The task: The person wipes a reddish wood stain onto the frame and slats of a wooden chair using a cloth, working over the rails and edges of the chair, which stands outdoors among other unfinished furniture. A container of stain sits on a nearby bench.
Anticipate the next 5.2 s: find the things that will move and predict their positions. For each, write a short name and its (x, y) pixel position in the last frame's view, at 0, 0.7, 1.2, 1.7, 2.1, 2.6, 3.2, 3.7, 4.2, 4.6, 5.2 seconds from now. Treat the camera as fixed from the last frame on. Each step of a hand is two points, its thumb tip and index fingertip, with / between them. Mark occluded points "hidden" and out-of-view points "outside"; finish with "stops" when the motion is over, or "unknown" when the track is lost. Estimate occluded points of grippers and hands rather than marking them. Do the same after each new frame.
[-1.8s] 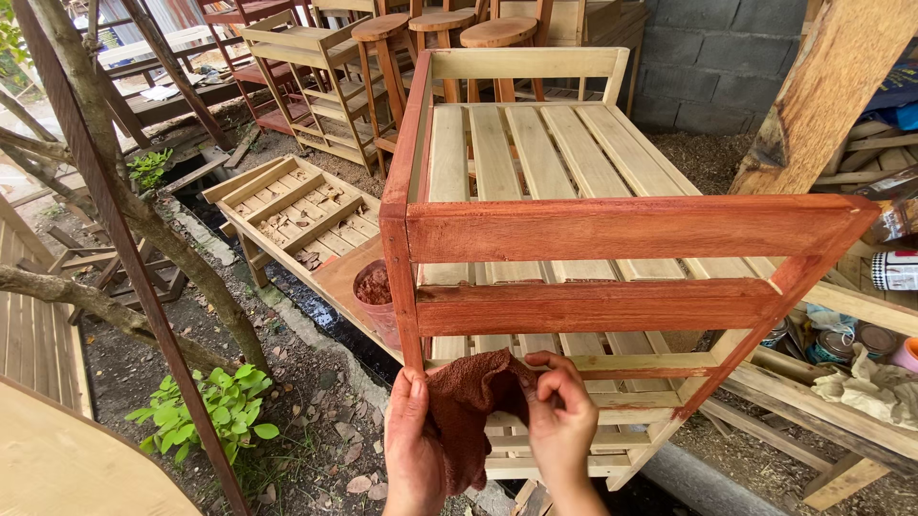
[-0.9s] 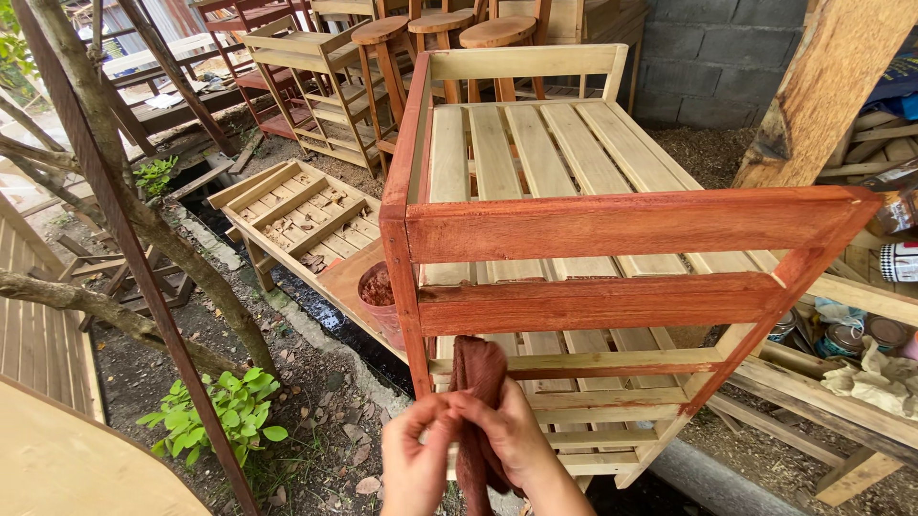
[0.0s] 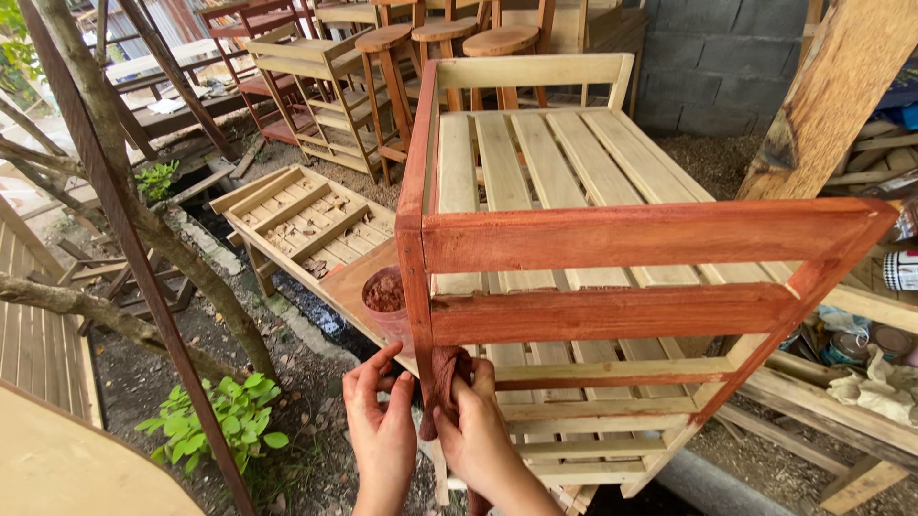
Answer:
reddish-brown staining cloth: (446, 390) (457, 413) (503, 405) (511, 412) (497, 414) (485, 419) (515, 430) (535, 395) (680, 419) (655, 401) (605, 444)
left hand: (406, 380)/(398, 351) (404, 381)/(393, 358) (405, 364)/(398, 345) (394, 386)/(388, 367) (367, 386)/(366, 369) (360, 397)/(356, 380) (383, 393)/(367, 378) (444, 407)/(413, 387) (549, 415)/(535, 386) (578, 417)/(569, 368) (560, 397)/(551, 353)
right hand: (440, 411)/(432, 372) (448, 410)/(442, 366) (485, 415)/(464, 408) (456, 400)/(449, 392) (449, 416)/(450, 419) (428, 393)/(418, 359) (446, 409)/(446, 404) (550, 407)/(544, 399) (701, 422)/(692, 394) (661, 423)/(647, 395) (644, 429)/(633, 394)

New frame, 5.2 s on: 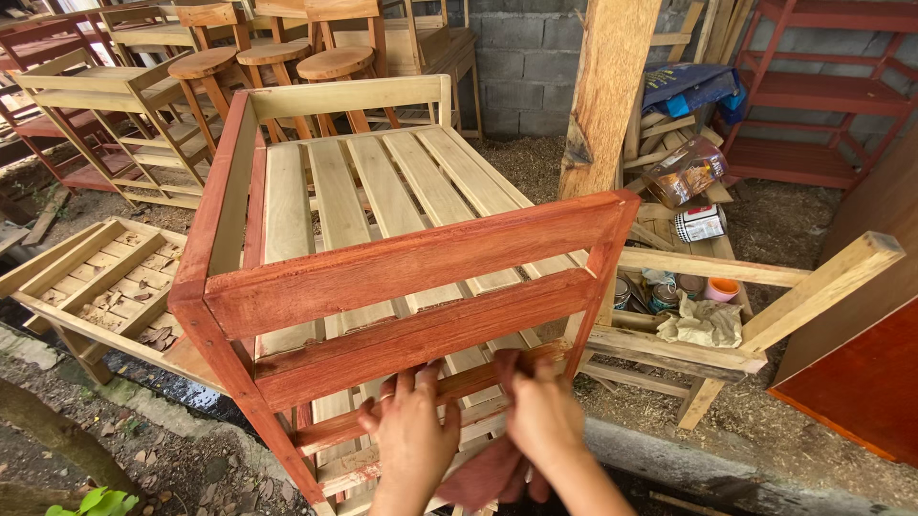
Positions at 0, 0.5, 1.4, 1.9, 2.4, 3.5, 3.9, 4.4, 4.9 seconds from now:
reddish-brown staining cloth: (498, 437) (574, 400) (578, 391) (574, 396) (584, 404) (574, 429) (578, 383) (569, 407) (571, 428)
left hand: (446, 408)/(432, 366) (486, 380)/(481, 356) (484, 383)/(481, 367) (488, 383)/(486, 364) (482, 391)/(480, 377) (483, 388)/(476, 366) (483, 390)/(477, 369) (484, 382)/(476, 362) (483, 409)/(476, 366)
right hand: (527, 412)/(513, 383) (572, 397)/(576, 365) (586, 370)/(577, 340) (601, 366)/(586, 342) (603, 368)/(593, 340) (578, 413)/(581, 371) (598, 375)/(586, 345) (592, 373)/(583, 335) (568, 389)/(564, 352)

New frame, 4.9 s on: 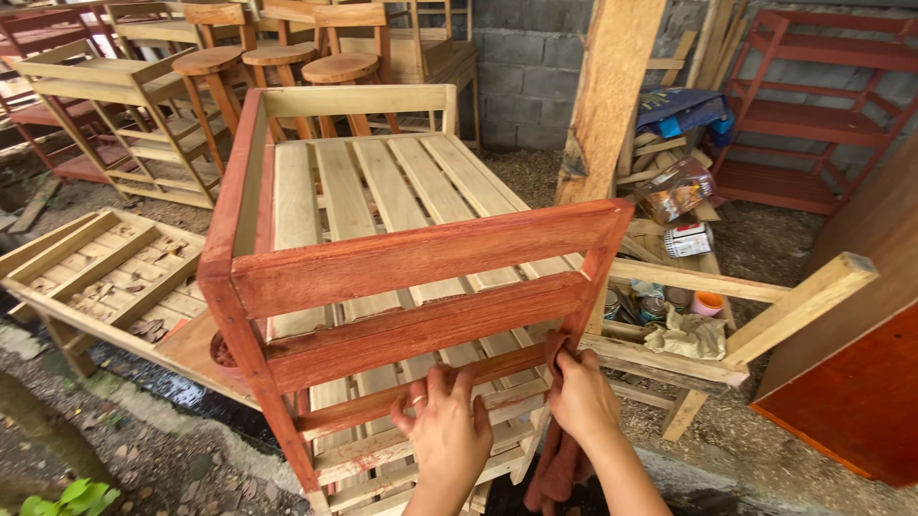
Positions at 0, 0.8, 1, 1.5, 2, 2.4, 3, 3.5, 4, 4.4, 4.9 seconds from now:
reddish-brown staining cloth: (559, 430) (380, 431) (340, 450) (360, 447) (377, 442) (383, 461) (343, 454) (427, 434) (401, 465) (395, 427) (357, 449)
left hand: (476, 407)/(470, 365) (311, 482)/(287, 443) (283, 496)/(251, 461) (302, 483)/(287, 443) (293, 474)/(271, 440) (306, 469)/(280, 435) (292, 472)/(269, 439) (311, 452)/(274, 424) (334, 441)/(334, 413) (333, 444)/(325, 413) (329, 430)/(323, 406)
right hand: (558, 392)/(556, 356) (391, 447)/(384, 416) (352, 458)/(343, 433) (382, 458)/(373, 448) (398, 464)/(385, 457) (393, 448)/(396, 452) (352, 456)/(358, 457) (423, 423)/(429, 426) (396, 441)/(400, 441) (396, 437)/(403, 436) (351, 429)/(350, 406)

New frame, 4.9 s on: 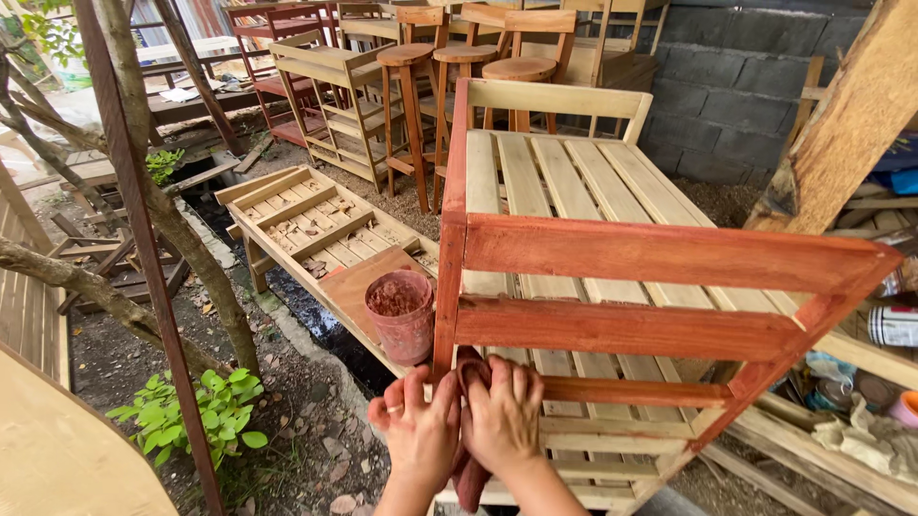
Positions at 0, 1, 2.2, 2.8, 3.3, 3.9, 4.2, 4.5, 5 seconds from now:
reddish-brown staining cloth: (472, 423) (656, 440) (695, 430) (651, 447) (630, 436) (578, 427) (561, 424) (553, 423) (527, 423)
left hand: (451, 396)/(453, 372) (461, 417)/(450, 368) (567, 441)/(572, 393) (552, 445)/(552, 396) (543, 441)/(543, 395) (525, 437)/(523, 391) (511, 435)/(508, 394) (494, 435)/(494, 397) (461, 443)/(465, 411)
right hand: (471, 402)/(474, 381) (663, 416)/(679, 390) (682, 447)/(686, 420) (651, 437)/(672, 417) (615, 442)/(629, 431) (564, 444)/(575, 417) (545, 445)/(555, 419) (535, 443)/(544, 417) (505, 442)/(521, 417)

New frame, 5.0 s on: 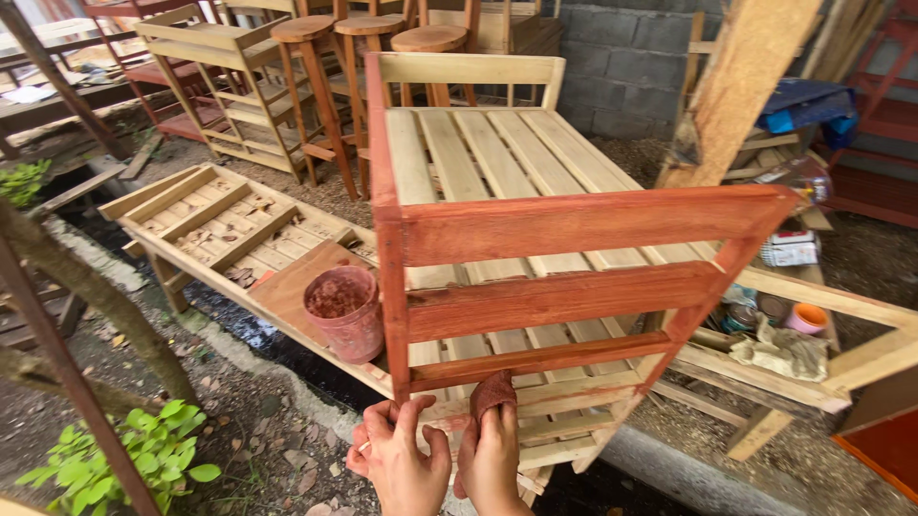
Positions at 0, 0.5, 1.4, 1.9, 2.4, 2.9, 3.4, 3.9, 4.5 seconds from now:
reddish-brown staining cloth: (491, 398) (428, 410) (447, 387) (449, 411) (554, 407) (633, 402) (632, 427) (615, 442) (580, 425)
left hand: (430, 434)/(429, 402) (375, 443)/(373, 412) (422, 443)/(422, 415) (422, 428)/(421, 405) (498, 410)/(497, 383) (531, 405)/(532, 381) (520, 410)/(520, 382) (496, 426)/(498, 400) (482, 456)/(486, 425)
right hand: (472, 421)/(484, 394) (419, 440)/(424, 402) (443, 388)/(444, 374) (456, 403)/(448, 379) (555, 383)/(552, 361) (640, 369)/(642, 349) (643, 396)/(650, 371) (621, 405)/(623, 385) (576, 426)/(576, 400)

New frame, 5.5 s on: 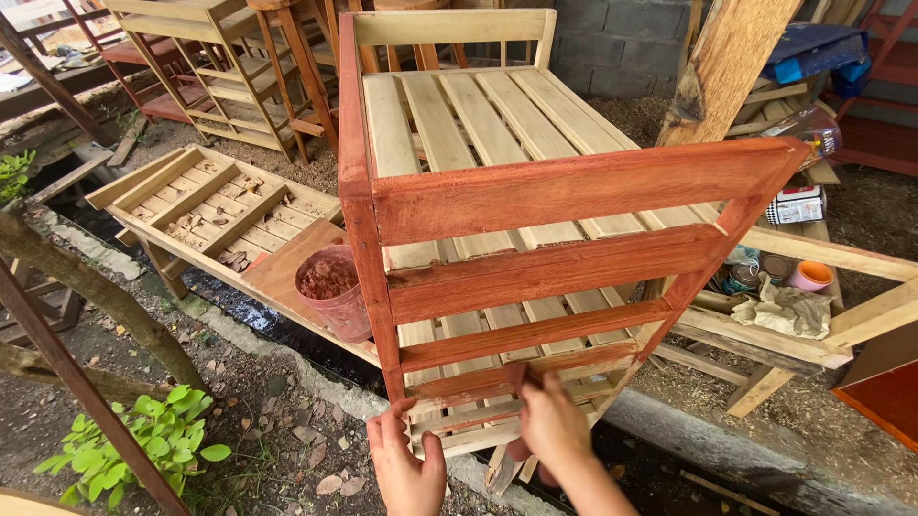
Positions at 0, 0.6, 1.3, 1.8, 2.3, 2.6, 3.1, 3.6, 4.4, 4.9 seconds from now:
reddish-brown staining cloth: (519, 401) (423, 397) (432, 420) (410, 439) (408, 405) (402, 406) (480, 432) (416, 416) (409, 441) (409, 394)
left hand: (425, 436)/(412, 401) (398, 456)/(368, 418) (386, 438)/(356, 401) (366, 448)/(334, 417) (369, 443)/(342, 412) (373, 436)/(344, 403) (372, 439)/(344, 402) (380, 433)/(352, 397) (371, 447)/(342, 411) (369, 452)/(341, 417)
right hand: (532, 410)/(525, 394) (437, 412)/(427, 409) (461, 431)/(431, 427) (408, 433)/(393, 398) (400, 427)/(398, 403) (412, 433)/(406, 415) (420, 416)/(412, 411) (444, 451)/(414, 434) (414, 449)/(412, 424) (421, 424)/(426, 408)

